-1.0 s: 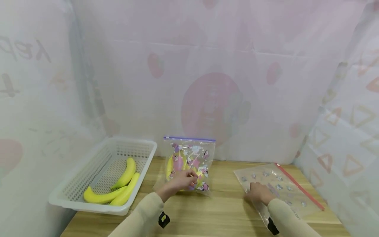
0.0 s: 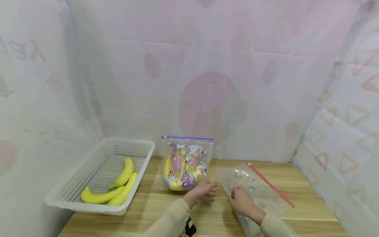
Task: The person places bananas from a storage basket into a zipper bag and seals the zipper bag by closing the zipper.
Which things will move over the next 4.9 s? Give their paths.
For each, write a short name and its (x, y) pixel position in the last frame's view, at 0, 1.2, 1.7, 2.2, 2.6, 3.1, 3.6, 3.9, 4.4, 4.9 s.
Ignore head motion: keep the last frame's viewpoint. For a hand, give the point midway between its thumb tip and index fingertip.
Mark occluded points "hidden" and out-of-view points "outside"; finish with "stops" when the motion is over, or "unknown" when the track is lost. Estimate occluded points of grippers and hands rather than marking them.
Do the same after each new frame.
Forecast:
clear bag with red zipper: (255, 193) (236, 196) (235, 195) (235, 195) (237, 191) (240, 184) (238, 187) (234, 188) (227, 190) (223, 187)
left hand: (211, 185) (207, 185) (207, 186) (207, 186) (204, 182) (201, 180) (200, 169) (205, 171) (203, 185) (200, 184)
right hand: (225, 198) (248, 184) (249, 190) (251, 187) (252, 174) (246, 160) (234, 157) (224, 158) (212, 161) (211, 157)

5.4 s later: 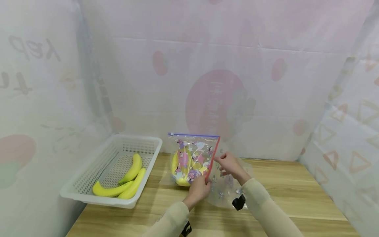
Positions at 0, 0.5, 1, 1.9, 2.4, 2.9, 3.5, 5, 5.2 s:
left hand: (206, 182) (208, 187) (210, 180) (207, 179) (204, 185) (202, 186) (197, 183) (198, 174) (192, 170)
right hand: (211, 158) (209, 164) (210, 167) (206, 168) (211, 166) (212, 167) (217, 164) (215, 163) (215, 162)

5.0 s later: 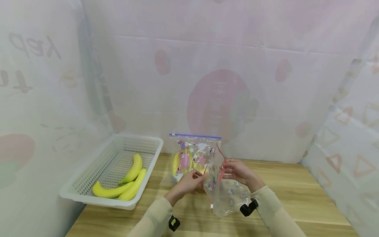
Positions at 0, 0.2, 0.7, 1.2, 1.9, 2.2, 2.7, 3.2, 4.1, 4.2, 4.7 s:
yellow banana: (134, 169) (134, 169) (134, 169) (134, 169) (134, 169) (136, 169) (137, 167) (134, 165) (146, 158) (151, 158) hidden
left hand: (199, 176) (193, 171) (163, 152) (144, 154) (130, 161) (131, 163) (132, 167) (131, 163) (144, 152) (147, 152) unknown

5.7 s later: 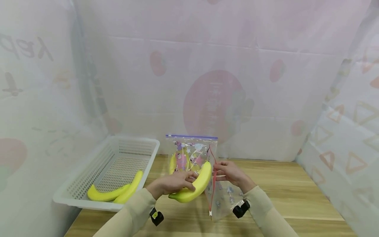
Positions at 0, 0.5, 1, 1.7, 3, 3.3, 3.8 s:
clear bag with red zipper: (221, 188) (220, 187) (220, 186) (219, 185) (218, 181) (217, 180) hidden
yellow banana: (198, 186) (197, 189) (198, 190) (208, 189) (218, 193) (218, 193) hidden
left hand: (193, 184) (191, 185) (190, 187) (199, 185) (201, 189) (199, 182) unknown

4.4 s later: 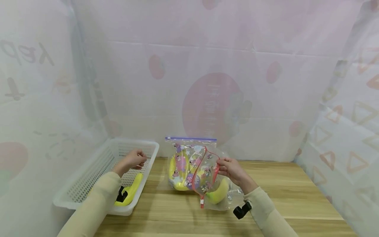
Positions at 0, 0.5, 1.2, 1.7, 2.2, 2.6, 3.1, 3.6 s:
yellow banana: (132, 190) (132, 190) (132, 190) (133, 189) (134, 184) (132, 177) (135, 167) hidden
left hand: (142, 159) (134, 171) (133, 180) (134, 180) (134, 171) (132, 163) (130, 152) unknown

